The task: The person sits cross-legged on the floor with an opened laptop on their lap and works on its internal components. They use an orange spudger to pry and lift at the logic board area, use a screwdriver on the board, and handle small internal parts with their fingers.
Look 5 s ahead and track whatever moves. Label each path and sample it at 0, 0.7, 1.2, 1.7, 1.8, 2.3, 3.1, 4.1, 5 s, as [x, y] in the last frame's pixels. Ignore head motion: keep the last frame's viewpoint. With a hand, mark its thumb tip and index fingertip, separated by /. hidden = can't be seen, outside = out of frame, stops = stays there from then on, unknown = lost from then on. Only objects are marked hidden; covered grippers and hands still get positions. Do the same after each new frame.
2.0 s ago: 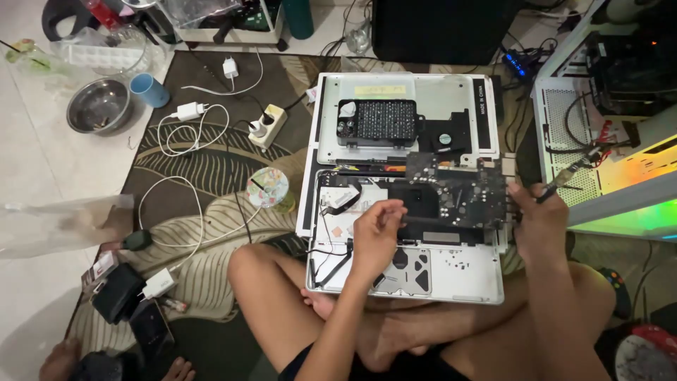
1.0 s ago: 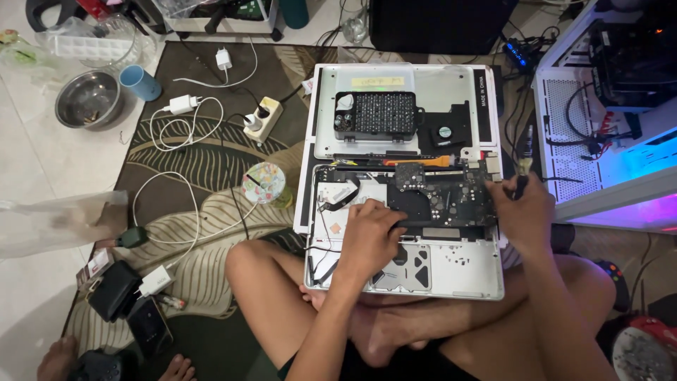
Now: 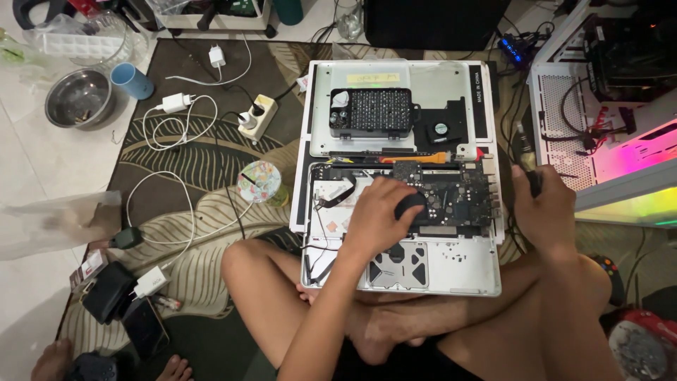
black laptop logic board: [444, 196] [443, 195] [443, 196] [444, 196] [443, 195] [442, 196] [432, 194] stops
screwdriver with black and silver handle: [529, 165] [523, 178] [521, 180] [553, 178] [558, 177] [506, 194] [486, 192] [476, 191] [485, 193]
left hand: [422, 207]/[419, 192] [435, 220]/[423, 174] [436, 223]/[422, 171] [434, 202]/[407, 158] [423, 188]/[398, 156] [414, 192]/[399, 155] [390, 171]/[380, 155] [416, 197]/[408, 170] [426, 216]/[420, 178]
right hand: [517, 176]/[527, 184] [523, 192]/[533, 175] [521, 180]/[559, 153] [554, 170]/[581, 141] [551, 177]/[572, 144] [494, 198]/[510, 188] [476, 200]/[487, 201] [468, 202]/[480, 197] [473, 198]/[487, 201]

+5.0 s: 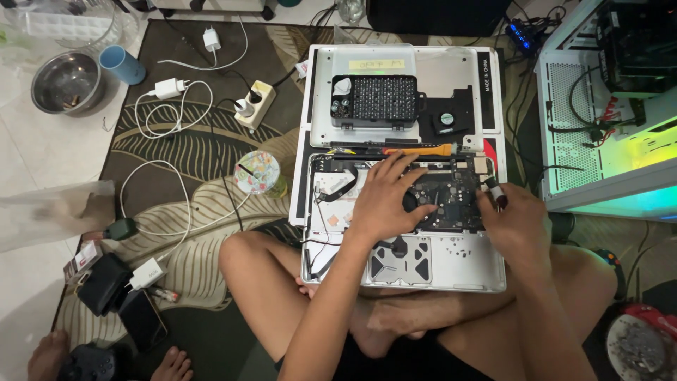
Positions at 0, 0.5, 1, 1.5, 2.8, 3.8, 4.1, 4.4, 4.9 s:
screwdriver with black and silver handle: [492, 188] [506, 190] [499, 194] [498, 194] [497, 193] [499, 196] [521, 191] [548, 178] [488, 184]
left hand: [431, 212]/[426, 173] [433, 210]/[424, 174] [433, 207]/[424, 175] [433, 206]/[426, 175] [432, 205]/[426, 175] [432, 204]/[426, 175] [430, 204]/[424, 170] [435, 219]/[427, 172] [439, 231]/[428, 176]
right hand: [479, 194]/[493, 197] [490, 195]/[502, 193] [480, 196]/[494, 196] [482, 196]/[493, 197] [480, 197]/[493, 196] [481, 196]/[493, 196] [513, 181]/[523, 182] [571, 157]/[551, 153] [494, 177]/[494, 171]

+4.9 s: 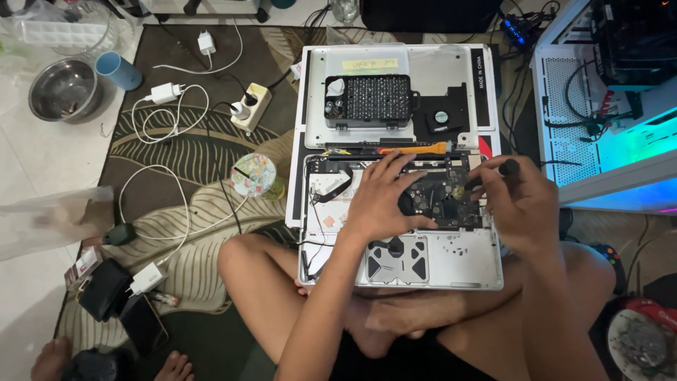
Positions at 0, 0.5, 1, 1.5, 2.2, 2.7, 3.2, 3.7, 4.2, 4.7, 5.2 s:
screwdriver with black and silver handle: [481, 181] [489, 185] [496, 173] [496, 174] [510, 173] [496, 180] [484, 185] [471, 183] [454, 176] [448, 176] [444, 175]
left hand: [434, 230]/[423, 174] [405, 189]/[418, 172] [376, 185]/[396, 157] [392, 179]/[404, 168] [376, 183]/[399, 161] [400, 183]/[408, 168] [409, 202]/[420, 175] [424, 215]/[422, 175] stops
right hand: [488, 174]/[488, 168] [493, 181]/[501, 166] [506, 170]/[513, 157] [506, 172]/[510, 157] [527, 165]/[533, 154] [505, 179]/[508, 163] [490, 182]/[490, 164] [478, 178]/[478, 162] [462, 165]/[460, 156] [451, 165]/[450, 157] [439, 168]/[448, 167]

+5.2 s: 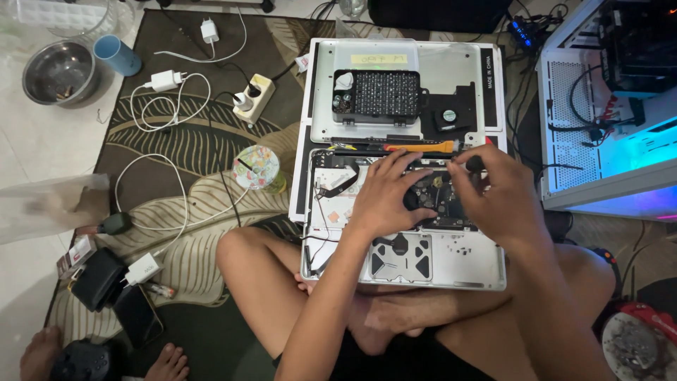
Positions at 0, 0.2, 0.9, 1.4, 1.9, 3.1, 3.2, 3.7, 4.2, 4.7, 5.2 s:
screwdriver with black and silver handle: [456, 173] [451, 170] [439, 173] [450, 171] [445, 172] [576, 152] [559, 153] [502, 186] [490, 198] [494, 213] [498, 205]
left hand: [432, 217]/[430, 172] [436, 220]/[426, 167] [438, 221]/[424, 162] [438, 223]/[424, 165] [437, 228]/[420, 169] [430, 198]/[429, 168] [430, 197]/[428, 168] [442, 199]/[434, 164] [442, 208]/[433, 167] [446, 212]/[440, 166] [452, 220]/[443, 172]
right hand: [450, 166]/[460, 165] [443, 162]/[459, 165] [440, 179]/[440, 160] [450, 175]/[454, 166] [439, 167]/[469, 163] [608, 126]/[608, 131] [583, 136]/[586, 139] [509, 184]/[515, 175] [498, 197]/[501, 186] [478, 220]/[492, 211] [495, 211]/[506, 202]

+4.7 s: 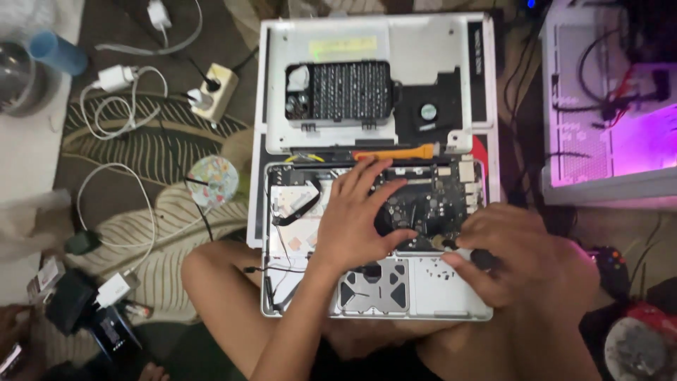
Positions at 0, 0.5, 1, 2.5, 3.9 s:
screwdriver with black and silver handle: [461, 251] [467, 238] [463, 237] [462, 237] [470, 244]
left hand: [413, 238]/[403, 185] [418, 249]/[407, 191] [420, 257]/[424, 236] [422, 259]/[425, 243] [421, 264]/[423, 247]
right hand: [443, 258]/[459, 250] [463, 247]/[477, 233] [458, 241]/[472, 226] [455, 241]/[473, 228] [462, 240]/[479, 234]

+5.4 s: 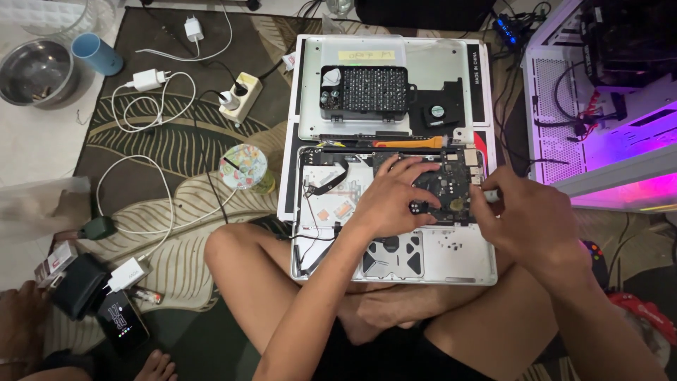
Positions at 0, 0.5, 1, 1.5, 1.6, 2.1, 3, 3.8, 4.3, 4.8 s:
screwdriver with black and silver handle: [481, 198] [480, 200] [477, 201] [474, 201] [478, 204] [473, 208] [469, 204] [468, 210] [467, 209] [473, 213]
right hand: [479, 193]/[495, 190] [475, 196]/[491, 193] [470, 199]/[481, 195] [467, 206]/[483, 189] [470, 204]/[487, 189] [467, 216]/[466, 194] [460, 207]/[461, 191] [470, 222]/[469, 208] [461, 208]/[477, 200] [453, 204]/[507, 213]

